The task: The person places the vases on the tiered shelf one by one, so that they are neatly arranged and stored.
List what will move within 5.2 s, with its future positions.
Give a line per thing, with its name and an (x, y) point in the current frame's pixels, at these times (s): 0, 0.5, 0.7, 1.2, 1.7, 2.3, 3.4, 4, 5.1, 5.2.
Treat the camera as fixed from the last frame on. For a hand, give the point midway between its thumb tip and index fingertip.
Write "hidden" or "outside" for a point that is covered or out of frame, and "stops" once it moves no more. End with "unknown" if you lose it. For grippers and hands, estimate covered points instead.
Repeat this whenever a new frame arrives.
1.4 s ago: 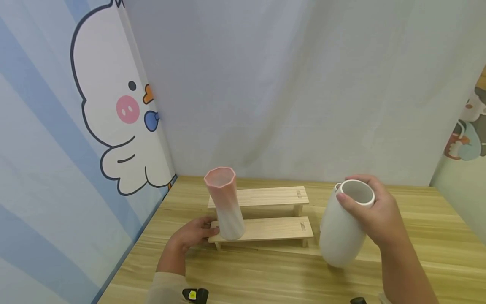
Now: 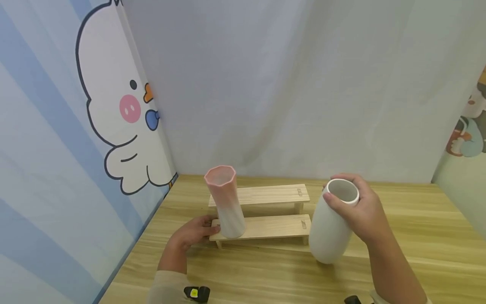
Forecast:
large smooth white vase: (333, 222) (330, 221) (329, 219) (327, 215) (322, 213) (314, 207) (304, 201) (298, 200) (290, 198) (290, 198)
right hand: (321, 184) (319, 183) (317, 181) (315, 177) (310, 173) (302, 169) (291, 164) (286, 163) (277, 163) (277, 163)

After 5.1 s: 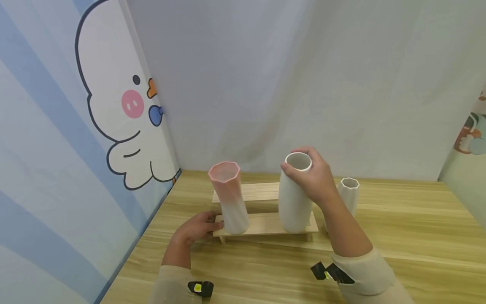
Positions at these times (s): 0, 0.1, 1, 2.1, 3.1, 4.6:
right hand: (282, 159) (282, 159) (282, 160) (282, 160) (290, 154) (349, 143)

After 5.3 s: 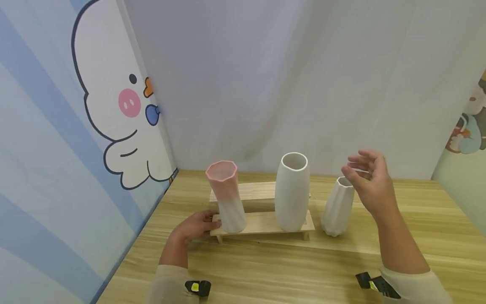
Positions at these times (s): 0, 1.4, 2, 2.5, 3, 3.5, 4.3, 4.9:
right hand: (343, 159) (329, 172) (326, 173) (322, 177) (324, 180) (324, 180) (324, 177) (327, 171)

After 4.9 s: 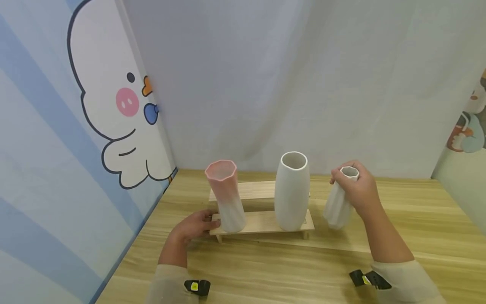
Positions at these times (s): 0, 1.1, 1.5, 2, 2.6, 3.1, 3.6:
small ribbed white vase: (340, 199) (342, 182) (342, 177) (343, 168) (345, 159) (340, 147) (334, 135)
right hand: (327, 171) (328, 153) (328, 147) (330, 138) (332, 126) (328, 114) (323, 102)

